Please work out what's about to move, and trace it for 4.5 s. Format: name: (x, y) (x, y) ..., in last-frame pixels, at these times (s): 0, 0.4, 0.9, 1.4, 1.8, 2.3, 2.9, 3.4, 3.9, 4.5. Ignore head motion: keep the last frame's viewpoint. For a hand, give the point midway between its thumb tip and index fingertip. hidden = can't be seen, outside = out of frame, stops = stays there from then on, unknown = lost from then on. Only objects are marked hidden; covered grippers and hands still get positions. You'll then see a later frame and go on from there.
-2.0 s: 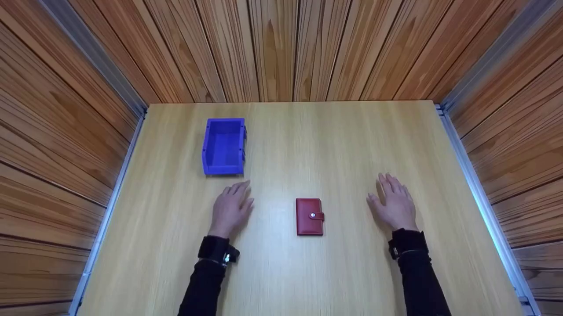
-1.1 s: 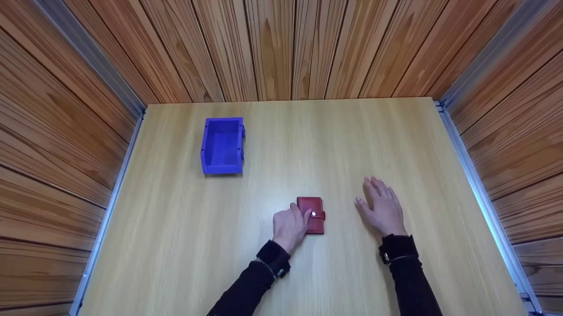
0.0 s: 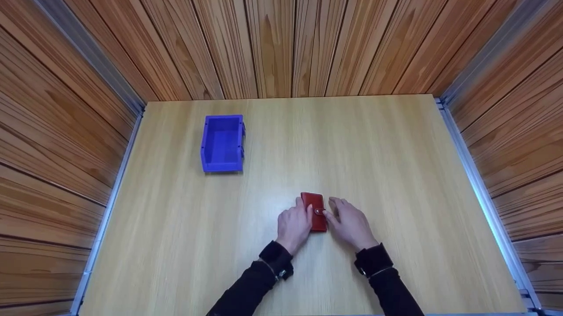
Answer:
right hand: (332, 206) (324, 213) (324, 211) (323, 210) (324, 210) (336, 211) (343, 210) stops

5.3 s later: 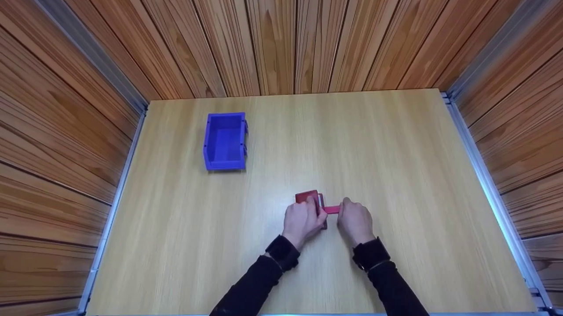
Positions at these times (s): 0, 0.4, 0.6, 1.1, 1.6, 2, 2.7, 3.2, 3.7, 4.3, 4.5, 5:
red leather card wallet: (311, 209) (310, 211) (304, 210) stops
red VIP card: hidden (309, 209) (309, 209) (309, 209) (309, 209) (309, 209) (309, 209) (309, 209) (308, 209) (306, 210) (303, 209) (288, 205)
left hand: (319, 206) (300, 208) (285, 209) (278, 214) (278, 207) (277, 197) (294, 207) (300, 207) (302, 208) (302, 208) (299, 207) (284, 202)
right hand: (347, 208) (347, 209) (348, 208) (348, 208) (348, 208) (346, 204) (323, 206) unknown

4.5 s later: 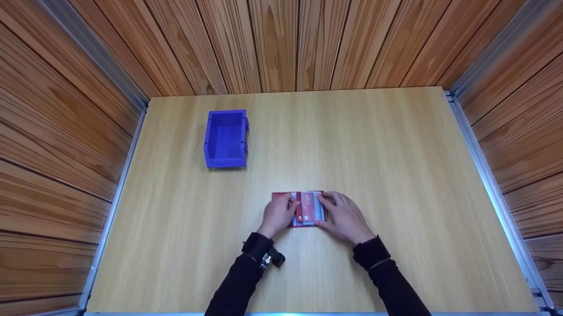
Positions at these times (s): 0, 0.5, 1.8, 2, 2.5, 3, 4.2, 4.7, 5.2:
red VIP card: (304, 207) (289, 203) (219, 158) (217, 155) (220, 145) (230, 144) (233, 146) stops
left hand: (301, 206) (285, 200) (216, 157) (213, 153) (218, 145) (228, 141) (234, 141) (289, 186) (304, 210)

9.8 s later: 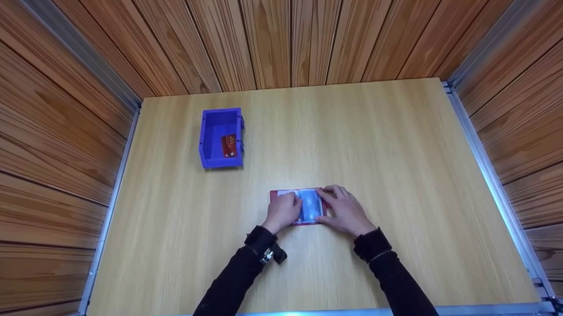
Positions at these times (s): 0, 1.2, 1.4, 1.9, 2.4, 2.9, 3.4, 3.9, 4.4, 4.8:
blue card: (310, 206) (302, 206) (300, 206) (292, 206) (276, 202) (259, 199) (242, 195) (230, 186) (224, 172) (221, 159)
left hand: (304, 204) (298, 204) (296, 204) (287, 202) (271, 200) (255, 198) (237, 194) (226, 187) (219, 174) (216, 162)

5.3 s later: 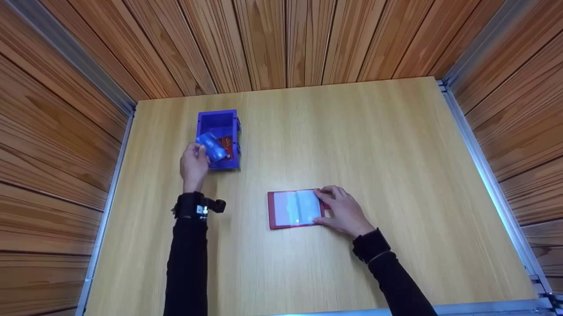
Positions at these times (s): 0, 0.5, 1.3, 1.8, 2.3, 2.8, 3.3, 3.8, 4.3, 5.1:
left hand: (208, 149) (211, 142) (216, 142) (219, 151) (219, 154) (221, 149) (244, 158) (291, 209) stops

